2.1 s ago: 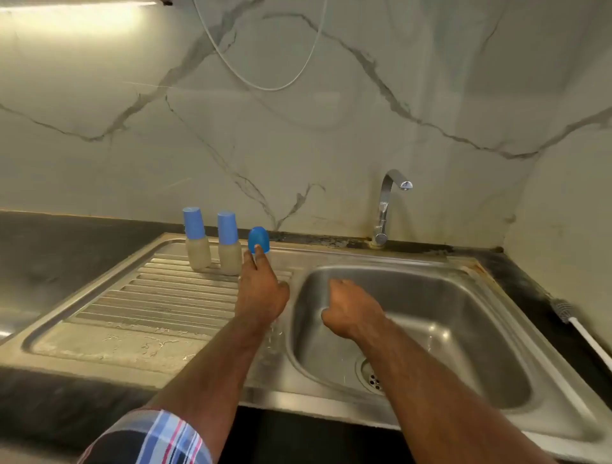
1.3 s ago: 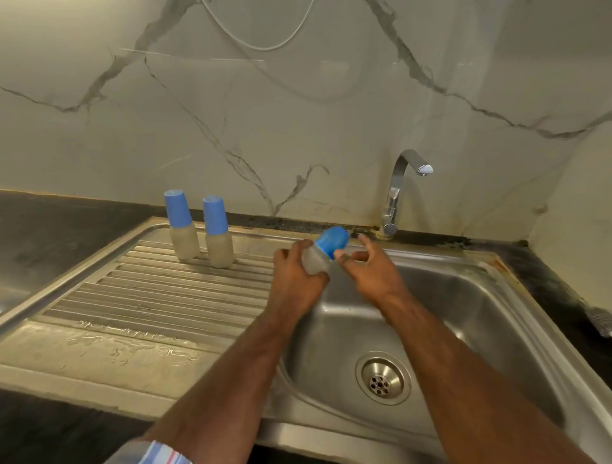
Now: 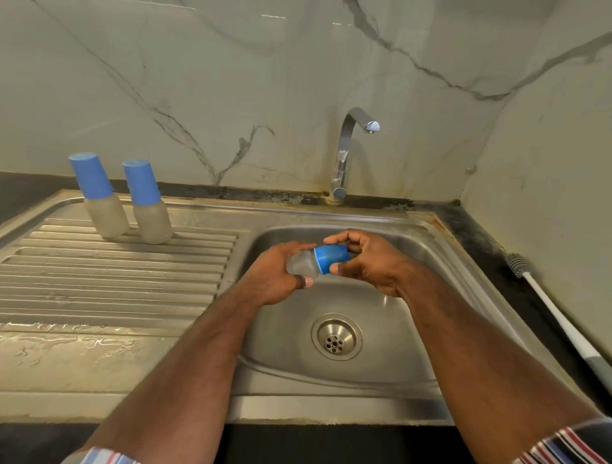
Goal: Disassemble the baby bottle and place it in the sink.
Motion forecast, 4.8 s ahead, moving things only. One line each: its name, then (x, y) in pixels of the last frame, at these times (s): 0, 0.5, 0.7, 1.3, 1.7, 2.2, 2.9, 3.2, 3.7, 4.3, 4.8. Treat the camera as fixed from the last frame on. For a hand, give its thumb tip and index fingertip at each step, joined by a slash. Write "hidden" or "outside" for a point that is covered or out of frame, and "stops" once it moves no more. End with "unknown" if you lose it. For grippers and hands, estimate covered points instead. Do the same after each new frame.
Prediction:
small clear baby bottle body: (301, 263) (299, 263) (298, 260) (302, 262) (303, 264) (302, 258) (297, 264) (297, 275) (289, 281) stops
dark blue domed bottle cap: (332, 257) (333, 254) (359, 242) (347, 274) (354, 278) (360, 266) (343, 267) (338, 271) (314, 282) (318, 265) (340, 269)
nipple with turquoise screw ring: hidden (314, 259) (320, 254) (323, 256) (322, 259) (339, 242) (301, 251) (286, 255) (276, 252) (277, 253) (315, 265)
left hand: (312, 281)/(313, 244) (309, 278)/(309, 246) (310, 276)/(310, 241) (314, 276)/(315, 242) (313, 279)/(312, 247) (310, 270)/(300, 238) (309, 259)/(302, 250) (302, 264)/(292, 246) (263, 251)/(269, 244) (264, 254)/(268, 244) (274, 257)/(274, 244)
right hand: (333, 272)/(326, 245) (338, 272)/(324, 246) (352, 238)/(345, 230) (312, 262)/(314, 250) (316, 259)/(319, 258) (331, 256)/(333, 235) (318, 252)/(311, 232) (308, 260)/(309, 251) (293, 281)/(293, 265) (295, 241)/(295, 249) (322, 257)/(319, 256)

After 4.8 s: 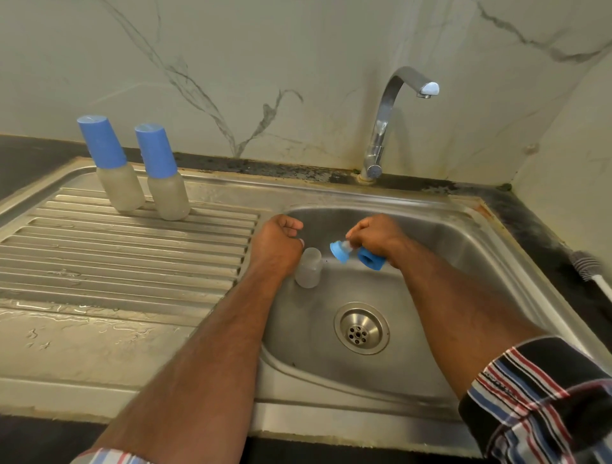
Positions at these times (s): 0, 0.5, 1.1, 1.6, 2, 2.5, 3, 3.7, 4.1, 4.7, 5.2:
dark blue domed bottle cap: (372, 258) (354, 278) (357, 280) (353, 279) (352, 281) (355, 284) stops
nipple with turquoise screw ring: (341, 251) (334, 278) stops
tall frosted baby bottle body: (169, 197) (169, 197) (169, 197) (169, 197) (169, 197) (169, 197) (168, 192) (244, 202) (304, 223) (336, 238) (369, 251)
light blue flat-topped bottle cap: (156, 150) (156, 150) (156, 150) (156, 150) (156, 150) (156, 150) (156, 151) (256, 170) (330, 207) (372, 230) (406, 246)
left hand: (299, 241)/(300, 226) (306, 239)/(306, 225) (308, 233)/(305, 222) (311, 233)/(307, 223) (310, 232)/(308, 222) (237, 211)/(228, 193) (175, 208)/(141, 177) (260, 214)/(233, 184) (331, 232)/(319, 205) (364, 252)/(356, 220) (393, 270)/(388, 241)
right hand: (350, 243)/(347, 241) (340, 269)/(340, 266) (347, 276)/(349, 270) (356, 282)/(348, 270) (354, 280)/(351, 258) (276, 219)/(273, 193) (205, 222)/(205, 185) (246, 137)/(285, 128) (317, 172)/(341, 193) (372, 220)/(381, 217) (416, 250)/(415, 233)

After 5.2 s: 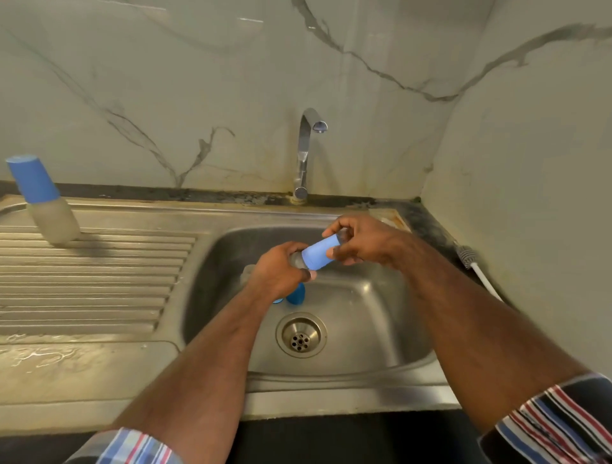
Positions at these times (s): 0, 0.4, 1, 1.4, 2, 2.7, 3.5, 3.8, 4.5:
tall frosted baby bottle body: (296, 261) (299, 269) (297, 273) (297, 274) (297, 278) (299, 278) (300, 274) (305, 277) (305, 278)
light blue flat-topped bottle cap: (321, 253) (324, 263) (319, 264) (320, 267) (364, 292) (362, 306) (354, 306) stops
left hand: (314, 275)/(310, 251) (316, 280)/(309, 257) (312, 282)/(306, 260) (314, 282)/(307, 261) (313, 287)/(307, 267) (315, 288)/(308, 266) (315, 291)/(306, 272) (317, 288)/(308, 277) (317, 289)/(309, 271)
right hand: (329, 254)/(328, 241) (320, 254)/(327, 256) (326, 274)/(318, 258) (312, 258)/(320, 265) (374, 296)/(362, 284) (368, 304)/(352, 293) (307, 273)/(306, 267) (325, 287)/(308, 271) (312, 271)/(316, 272)

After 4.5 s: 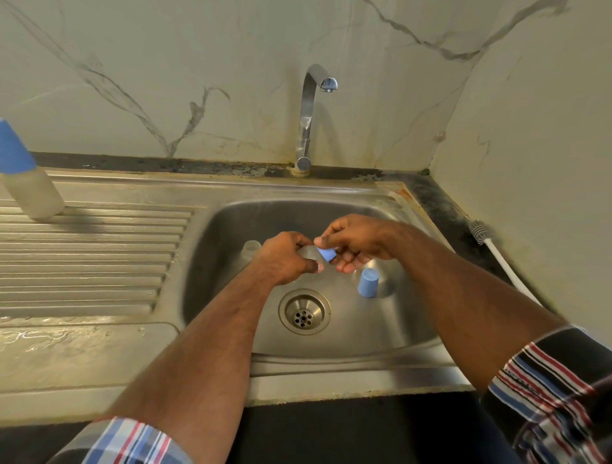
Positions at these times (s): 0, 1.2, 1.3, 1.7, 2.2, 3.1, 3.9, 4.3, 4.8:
tall frosted baby bottle body: (310, 255) (308, 256) (307, 256) (306, 257) (366, 276) (362, 294) stops
nipple with light blue screw ring: (328, 253) (338, 287) stops
left hand: (323, 266)/(313, 247) (320, 259)/(304, 243) (320, 257)/(304, 243) (317, 240)/(300, 251) (318, 251)/(297, 243) (319, 259)/(303, 245) (207, 228)/(197, 204) (56, 225)/(29, 199) (49, 210)/(7, 195)
right hand: (318, 248)/(321, 248) (348, 289)/(336, 276) (349, 292)/(337, 278) (336, 267)/(327, 256) (372, 286)/(363, 259) (373, 303)/(354, 269) (242, 246)/(241, 217) (95, 238)/(91, 213) (68, 236)/(67, 212)

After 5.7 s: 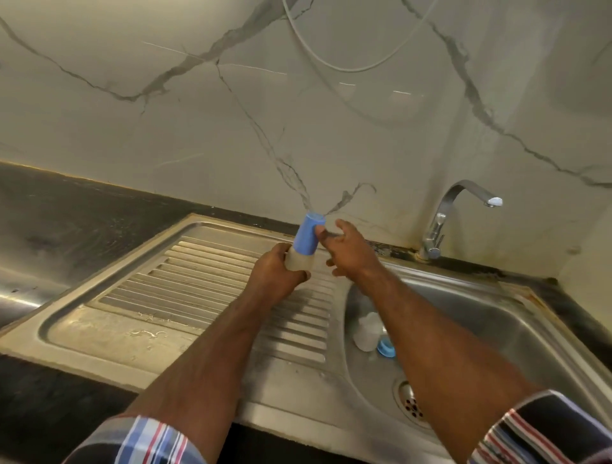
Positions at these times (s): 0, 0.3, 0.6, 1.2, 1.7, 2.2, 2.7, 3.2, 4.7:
tall frosted baby bottle body: (299, 261) (359, 288) (391, 316) (384, 327) (388, 324) (388, 322) (387, 320) (396, 320) (399, 326)
light blue flat-topped bottle cap: (309, 233) (385, 278) (425, 316) (417, 322) (420, 318) (420, 318) (455, 336) (443, 341) (463, 347)
nipple with light blue screw ring: hidden hidden hidden hidden hidden hidden (415, 319) (422, 319) (430, 319)
left hand: (307, 273)/(294, 253) (378, 314)/(362, 278) (418, 342)/(409, 305) (410, 348)/(403, 316) (412, 343)/(410, 313) (412, 339)/(408, 307) (408, 339)/(404, 307) (418, 343)/(412, 310) (419, 344)/(403, 310)
right hand: (315, 223)/(335, 220) (385, 260)/(396, 269) (427, 296)/(438, 313) (431, 335)/(423, 314) (432, 334)/(427, 312) (432, 328)/(426, 310) (439, 305)/(439, 314) (417, 321)/(420, 325) (432, 334)/(421, 308)

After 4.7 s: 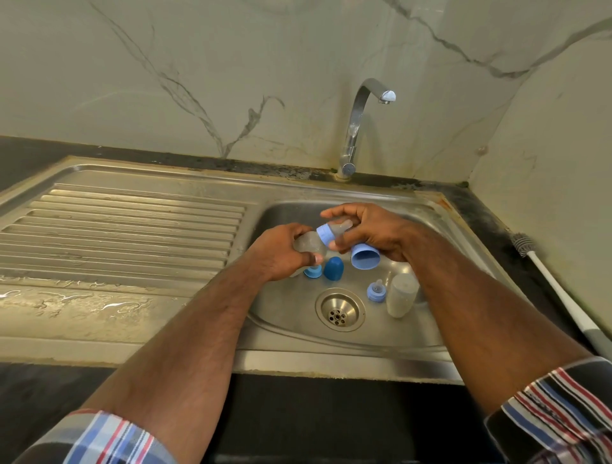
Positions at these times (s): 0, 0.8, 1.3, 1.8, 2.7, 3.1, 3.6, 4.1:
tall frosted baby bottle body: (307, 246) (306, 258) (286, 300) (287, 302) (285, 294) stops
light blue flat-topped bottle cap: (365, 255) (378, 261) (370, 286) (369, 294) (336, 315) (319, 316) (323, 325) (325, 322)
nipple with light blue screw ring: (329, 232) (351, 237) (343, 269) (339, 280) (304, 313) stops
left hand: (322, 258)/(309, 229) (313, 266)/(302, 237) (283, 306)/(286, 278) (301, 300)/(299, 264) (295, 251)/(302, 235) (295, 253)/(303, 239) (298, 253)/(303, 239) (327, 268)/(325, 241)
right hand: (330, 247)/(323, 224) (350, 238)/(352, 235) (340, 271)/(344, 264) (339, 287)/(342, 278) (306, 320)/(310, 306) (308, 315)/(312, 298) (331, 324)/(320, 304) (345, 296)/(345, 278)

